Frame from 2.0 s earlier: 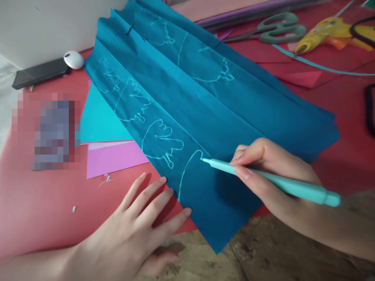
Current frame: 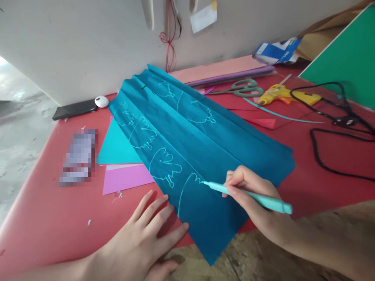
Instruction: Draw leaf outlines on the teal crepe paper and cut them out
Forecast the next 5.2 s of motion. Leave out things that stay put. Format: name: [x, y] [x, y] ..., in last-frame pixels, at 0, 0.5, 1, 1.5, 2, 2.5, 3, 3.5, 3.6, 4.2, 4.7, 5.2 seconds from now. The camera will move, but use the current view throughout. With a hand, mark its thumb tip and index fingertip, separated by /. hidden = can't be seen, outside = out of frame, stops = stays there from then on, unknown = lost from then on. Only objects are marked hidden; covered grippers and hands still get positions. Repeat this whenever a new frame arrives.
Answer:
mint green marker pen: [247, 196] [246, 194] [244, 194] [249, 198] [250, 202] [249, 204] [251, 205] [251, 208] [251, 208] [251, 212] [259, 211] [250, 209]
left hand: [177, 255]/[187, 226] [176, 256]/[186, 226] [172, 249]/[187, 224] [173, 249]/[189, 223] [173, 253]/[189, 225] [173, 256]/[190, 224] [171, 255]/[189, 224] [172, 252]/[189, 224] [175, 253]/[188, 225] stops
right hand: [227, 183]/[234, 197] [226, 180]/[235, 195] [223, 184]/[226, 191] [228, 186]/[235, 197] [228, 188]/[238, 201] [229, 189]/[236, 202] [228, 190]/[235, 204] [229, 192]/[236, 205] [227, 192]/[234, 206] [229, 198]/[234, 211] [234, 194]/[240, 208] [227, 194]/[233, 205]

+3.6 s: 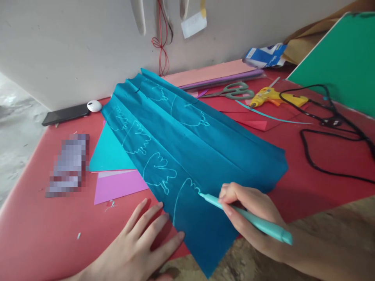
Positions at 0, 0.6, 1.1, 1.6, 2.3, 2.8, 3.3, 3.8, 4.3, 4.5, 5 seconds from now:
mint green marker pen: [246, 216] [246, 220] [254, 219] [245, 217] [255, 219] [259, 222] [248, 232] [261, 224] [263, 224] [258, 210] [233, 189]
right hand: [222, 199]/[230, 214] [224, 206]/[230, 220] [229, 201]/[236, 216] [222, 202]/[228, 214] [227, 200]/[235, 214] [234, 205]/[239, 220] [222, 215]/[225, 224] [232, 205]/[239, 219] [233, 207]/[240, 221] [231, 193]/[242, 209] [213, 189]/[222, 190]

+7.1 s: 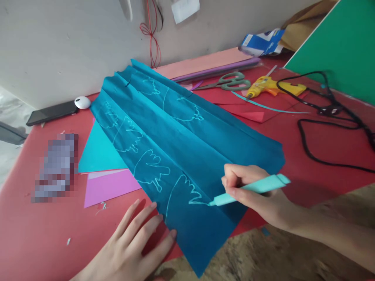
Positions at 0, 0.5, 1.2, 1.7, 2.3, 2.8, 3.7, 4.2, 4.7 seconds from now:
mint green marker pen: [250, 191] [248, 183] [237, 201] [242, 211] [245, 209] [248, 214] [247, 219] [245, 221] [247, 226]
left hand: [173, 277]/[175, 235] [166, 271]/[173, 232] outside/[183, 244] [164, 278]/[181, 241] [162, 277]/[183, 240] outside/[183, 242] outside/[182, 244] outside/[181, 244] outside/[180, 246]
right hand: [226, 185]/[244, 196] [221, 176]/[221, 185] [206, 204]/[208, 207] [212, 211]/[225, 217] [216, 205]/[227, 213] [218, 212]/[230, 219] [215, 216]/[228, 224] [213, 218]/[226, 225] [212, 223]/[230, 230]

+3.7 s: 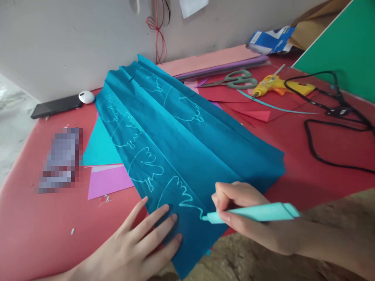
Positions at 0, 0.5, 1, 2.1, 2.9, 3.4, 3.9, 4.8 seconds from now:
mint green marker pen: [251, 214] [249, 217] [250, 221] [253, 231] [256, 245] [255, 252] [255, 246] [254, 243]
left hand: [177, 278]/[184, 237] [172, 278]/[183, 237] [169, 278]/[182, 239] outside/[182, 239] outside/[187, 246] outside/[186, 247] outside/[184, 244] outside/[184, 250]
right hand: [218, 211]/[232, 219] [216, 213]/[230, 220] [215, 217]/[233, 224] [214, 226]/[229, 231] [216, 226]/[230, 238] [218, 230]/[226, 239] [210, 232]/[225, 241] [211, 226]/[229, 239]

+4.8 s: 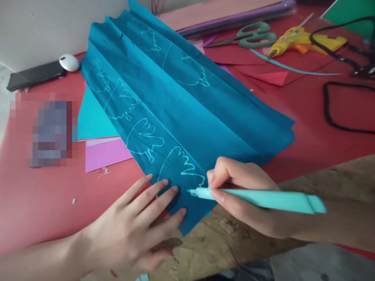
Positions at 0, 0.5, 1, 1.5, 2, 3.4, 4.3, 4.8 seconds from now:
mint green marker pen: [258, 198] [259, 206] [261, 206] [256, 208] [265, 210] [270, 211] [273, 218] [245, 188]
right hand: [211, 188]/[230, 197] [212, 196]/[231, 208] [213, 195]/[231, 207] [210, 198]/[223, 206] [216, 200]/[231, 211] [218, 201]/[237, 212] [220, 203]/[239, 215] [199, 193]/[214, 198]

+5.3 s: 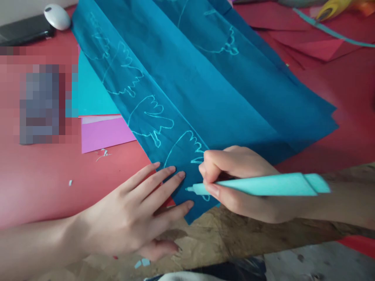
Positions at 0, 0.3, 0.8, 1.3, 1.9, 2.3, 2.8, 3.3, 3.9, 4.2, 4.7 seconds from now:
mint green marker pen: [259, 186] [264, 184] [276, 180] [275, 167] [266, 197] [268, 205] [267, 207] [268, 202] [232, 206] [243, 202] [266, 194]
left hand: [180, 248]/[189, 203] [178, 248]/[190, 202] [178, 247]/[191, 202] [172, 275]/[186, 225] [169, 276]/[183, 224] [167, 271]/[183, 229] [171, 262]/[180, 224] [168, 276]/[181, 223] outside/[159, 231] outside/[160, 227] [168, 277]/[156, 230]
right hand: [210, 185]/[226, 189] [214, 184]/[233, 189] [218, 178]/[241, 186] [214, 172]/[242, 178] [208, 190]/[228, 200] [209, 196]/[231, 205] [208, 193]/[234, 202] [208, 195]/[229, 203] [184, 201]/[199, 200] [191, 198]/[208, 201] [211, 186]/[230, 196]

